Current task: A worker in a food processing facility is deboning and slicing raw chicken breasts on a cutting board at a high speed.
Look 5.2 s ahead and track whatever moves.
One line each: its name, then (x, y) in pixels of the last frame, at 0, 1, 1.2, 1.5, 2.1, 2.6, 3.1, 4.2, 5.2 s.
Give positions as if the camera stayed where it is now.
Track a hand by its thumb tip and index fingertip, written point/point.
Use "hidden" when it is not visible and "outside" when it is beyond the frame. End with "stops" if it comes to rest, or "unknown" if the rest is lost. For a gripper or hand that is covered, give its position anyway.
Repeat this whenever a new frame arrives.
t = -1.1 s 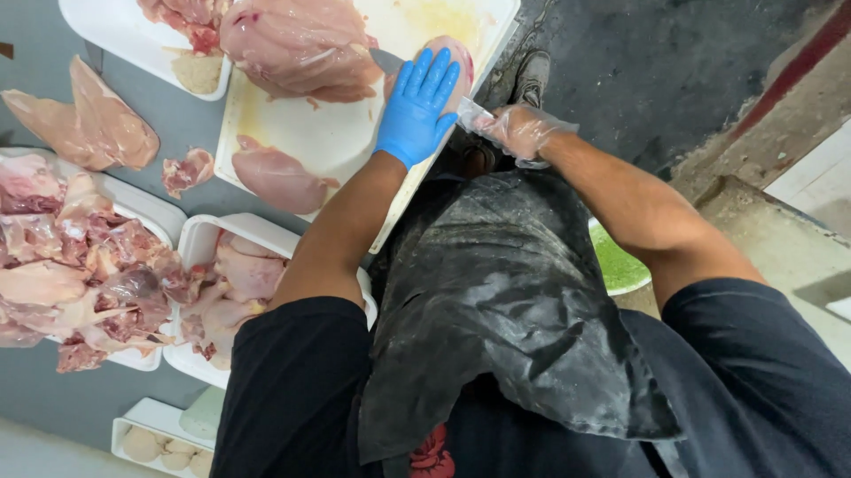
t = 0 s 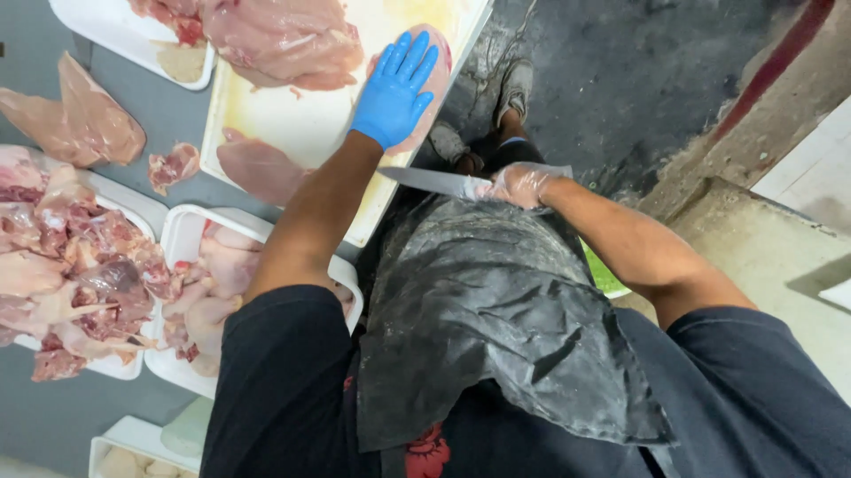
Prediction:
large chef's knife: (455, 185) (496, 104) (494, 100) (454, 54) (449, 78) (447, 113) (435, 124) (450, 186) (478, 154)
thick chicken breast piece: (418, 82) (418, 82) (418, 82) (418, 82) (418, 82) (418, 82) (418, 82) (408, 99) (352, 109)
left hand: (428, 90)/(434, 46) (416, 94)/(406, 43) (441, 104)/(438, 52) (436, 106)/(438, 56) (429, 107)/(436, 61) (429, 107)/(437, 65) (431, 111)/(440, 68) (430, 114)/(435, 66) (327, 88)/(324, 77)
right hand: (478, 187)/(500, 196) (513, 134)/(516, 151) (514, 130)/(520, 152) (477, 87)/(482, 111) (477, 104)/(488, 122) (478, 126)/(485, 141) (444, 138)/(477, 159) (465, 197)/(490, 211) (504, 180)/(519, 178)

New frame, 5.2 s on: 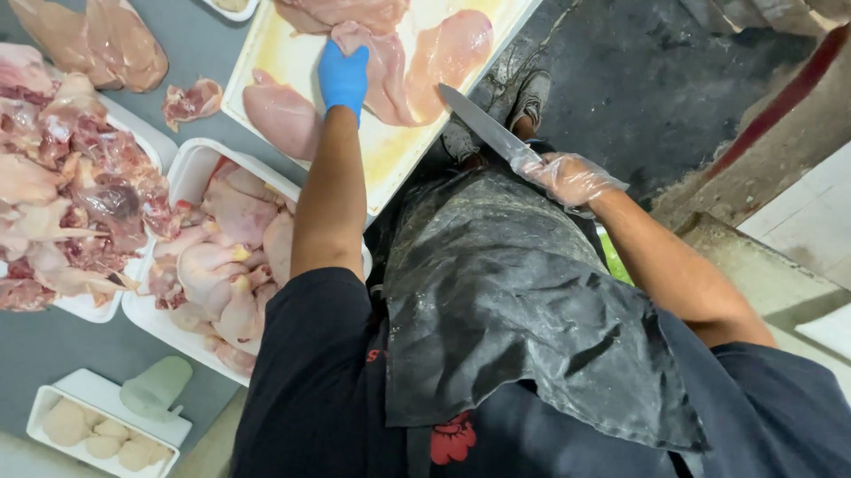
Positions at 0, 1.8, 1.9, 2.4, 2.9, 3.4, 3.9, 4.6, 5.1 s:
large chef's knife: (500, 137) (384, 83) (367, 80) (452, 143) (475, 128) (533, 43) outside outside outside
thick chicken breast piece: (380, 73) (372, 103) (371, 103) (358, 111) (245, 31) outside stops
thin chicken breast slice: (448, 58) (448, 58) (448, 58) (448, 58) (448, 58) (448, 58) (448, 58) (436, 73) outside
left hand: (358, 48)/(356, 38) (342, 91)/(339, 82) (343, 93)/(339, 84) (326, 95)/(322, 88) (246, 58)/(232, 54) (412, 94)/(391, 71) outside (492, 49)/(481, 45) outside
right hand: (524, 164)/(536, 168) (475, 153)/(427, 115) (456, 141)/(397, 103) (487, 169)/(515, 176) (511, 156)/(534, 137) (571, 92)/(599, 89) outside outside outside

